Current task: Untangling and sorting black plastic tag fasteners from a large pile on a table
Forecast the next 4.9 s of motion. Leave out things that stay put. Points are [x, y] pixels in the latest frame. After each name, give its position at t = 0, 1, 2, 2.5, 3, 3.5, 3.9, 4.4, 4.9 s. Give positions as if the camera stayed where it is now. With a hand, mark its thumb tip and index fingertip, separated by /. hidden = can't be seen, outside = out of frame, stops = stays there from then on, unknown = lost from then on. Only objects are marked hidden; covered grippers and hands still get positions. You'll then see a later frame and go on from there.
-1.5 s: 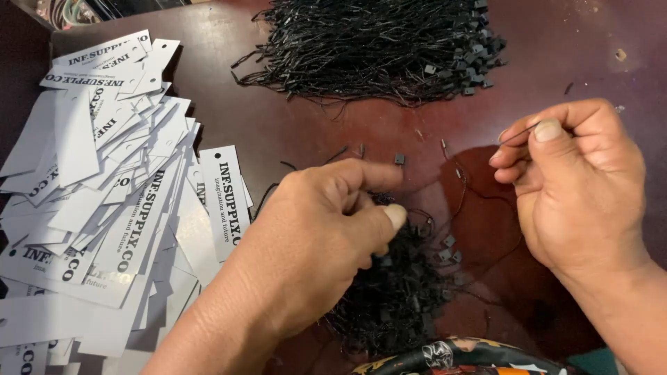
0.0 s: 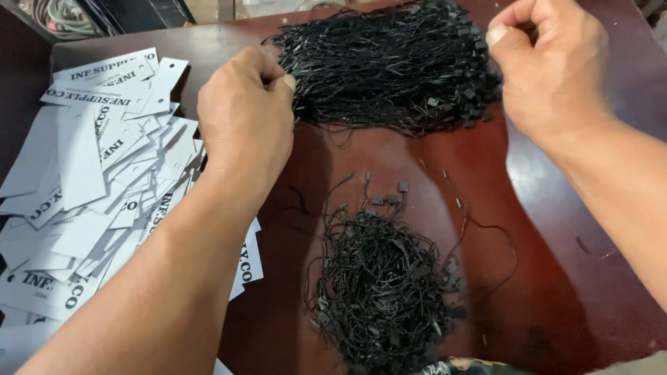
black string tag fastener: hidden hidden hidden [468, 244] [464, 233] [485, 259] [464, 217] [466, 202] [471, 218]
tangled clump of black tag fasteners: [380, 289] [380, 289] [397, 269] [425, 296] stops
left hand: [280, 84]/[281, 91] [365, 190]/[356, 167] [449, 276]/[428, 215] [429, 265]/[401, 197] [262, 177]/[352, 152] [506, 286]/[497, 226] [435, 230]/[436, 251] [423, 224]/[419, 247] [437, 241]/[430, 258]
right hand: [499, 30]/[493, 34] [565, 138]/[559, 123] [484, 270]/[471, 256] [505, 253]/[503, 254] [529, 238]/[519, 225] [507, 235]/[508, 224] [501, 202]/[499, 193] [528, 178]/[512, 185] [532, 185]/[515, 191]

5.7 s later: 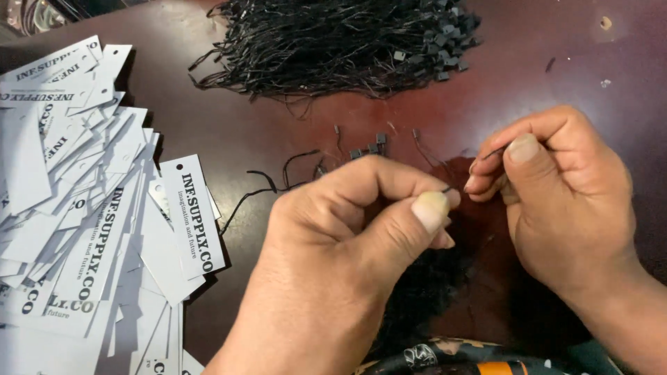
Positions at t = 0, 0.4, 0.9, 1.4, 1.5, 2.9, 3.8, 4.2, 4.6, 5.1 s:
black string tag fastener: [459, 182] [432, 160] [444, 160] [453, 169] [449, 174] [434, 167] [420, 176] [415, 173] [423, 175] [418, 182]
left hand: [442, 201]/[451, 213] [388, 187]/[396, 208] [396, 159]/[402, 192] [421, 174]/[426, 197] [414, 186]/[416, 209] [353, 208]/[359, 225] [355, 216]/[372, 237] [334, 207]/[349, 222] [388, 233]/[397, 256] [364, 213]/[378, 228]
right hand: [515, 135]/[498, 147] [508, 138]/[492, 150] [509, 142]/[494, 149] [502, 141]/[488, 152] [500, 141]/[486, 154] [503, 144]/[490, 150] [498, 155]/[485, 159] [480, 172]/[473, 173] [471, 179]/[463, 180] [473, 158]/[469, 160]

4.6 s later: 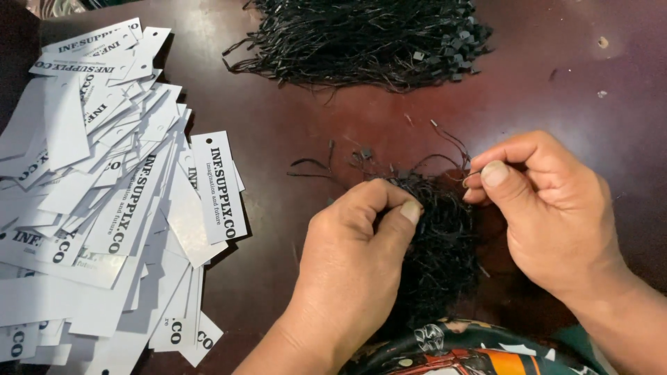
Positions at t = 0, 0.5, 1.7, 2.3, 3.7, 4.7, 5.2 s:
black string tag fastener: [443, 158] [440, 160] [442, 162] [451, 162] [452, 167] [458, 160] [458, 165]
left hand: [408, 210]/[415, 230] [391, 184]/[402, 199] [418, 209]/[424, 224] [383, 182]/[395, 205] [400, 194]/[394, 208] [390, 197]/[392, 222] [423, 221]/[418, 239]
right hand: [486, 164]/[478, 167] [490, 143]/[486, 146] [479, 171]/[470, 171] [513, 138]/[499, 146] [551, 127]/[536, 130] [548, 127]/[533, 129] [545, 126]/[528, 130]

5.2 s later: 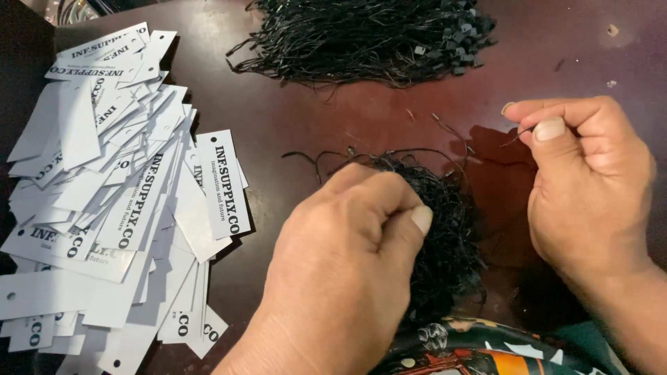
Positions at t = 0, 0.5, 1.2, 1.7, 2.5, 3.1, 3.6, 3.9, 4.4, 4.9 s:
black string tag fastener: [455, 158] [461, 148] [434, 139] [430, 171] [438, 187] [432, 146] [416, 136] [413, 83] [386, 11] [384, 2]
tangled clump of black tag fasteners: [419, 240] [419, 240] [419, 240] [424, 237] [431, 214] stops
left hand: [419, 213]/[414, 231] [420, 197]/[417, 222] [351, 162]/[350, 173] [394, 178]/[405, 186] [416, 210]/[413, 244] [313, 166]/[324, 198] [288, 153]/[302, 186] [280, 103]/[285, 134] [273, 43]/[274, 69] [277, 35]/[279, 52]
right hand: [546, 118]/[529, 122] [542, 121]/[527, 124] [542, 118]/[526, 122] [465, 173]/[455, 174] [463, 178]/[452, 179] [544, 117]/[535, 119] [539, 111]/[535, 115] [548, 49]/[551, 42] outside outside

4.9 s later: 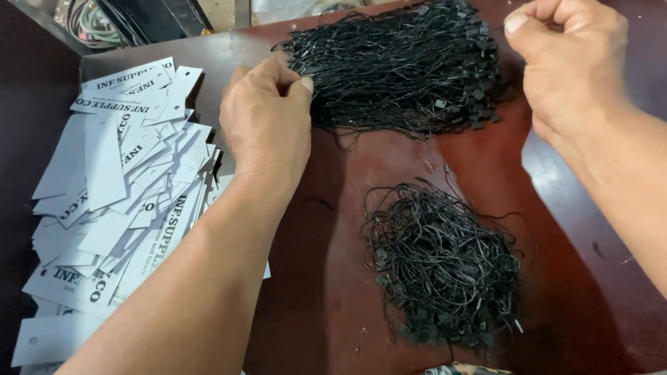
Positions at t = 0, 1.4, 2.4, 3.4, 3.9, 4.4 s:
black string tag fastener: hidden hidden [499, 254] [499, 240] [494, 234] [508, 234]
left hand: [302, 82]/[302, 98] [421, 237]/[414, 220] [428, 239]/[413, 219] [493, 260]/[479, 259] [471, 253]/[462, 249] [511, 281]/[475, 213]
right hand: [514, 24]/[507, 29] [536, 215]/[528, 209] [517, 253]/[519, 243] [517, 234]/[513, 231] [532, 215]/[534, 219] [530, 223]/[533, 218]

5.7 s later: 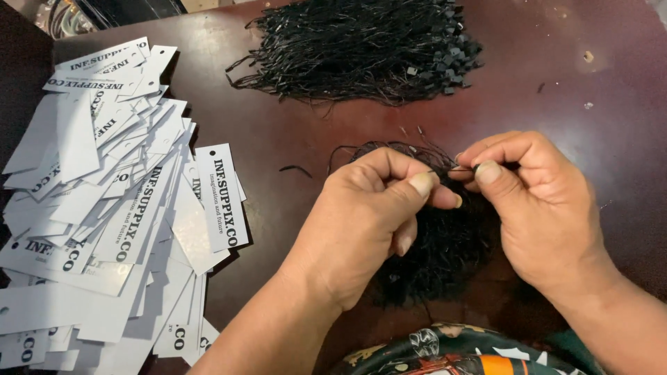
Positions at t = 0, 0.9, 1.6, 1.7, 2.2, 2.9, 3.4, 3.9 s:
black string tag fastener: [454, 171] [483, 171] [462, 157] [459, 160] [467, 152] [490, 160] [490, 163] [469, 161]
left hand: [430, 177]/[430, 187] [449, 208]/[439, 220] [428, 186]/[423, 201] [428, 196]/[425, 208] [430, 205]/[431, 221] [434, 212]/[429, 223] [434, 215]/[424, 221] [406, 188]/[404, 199]
right hand: [479, 162]/[476, 165] [549, 128]/[550, 121] [522, 134]/[520, 133] [516, 134]/[514, 135] [546, 109]/[552, 104] [551, 138]/[551, 134] [564, 133]/[567, 130] [548, 135]/[555, 132]

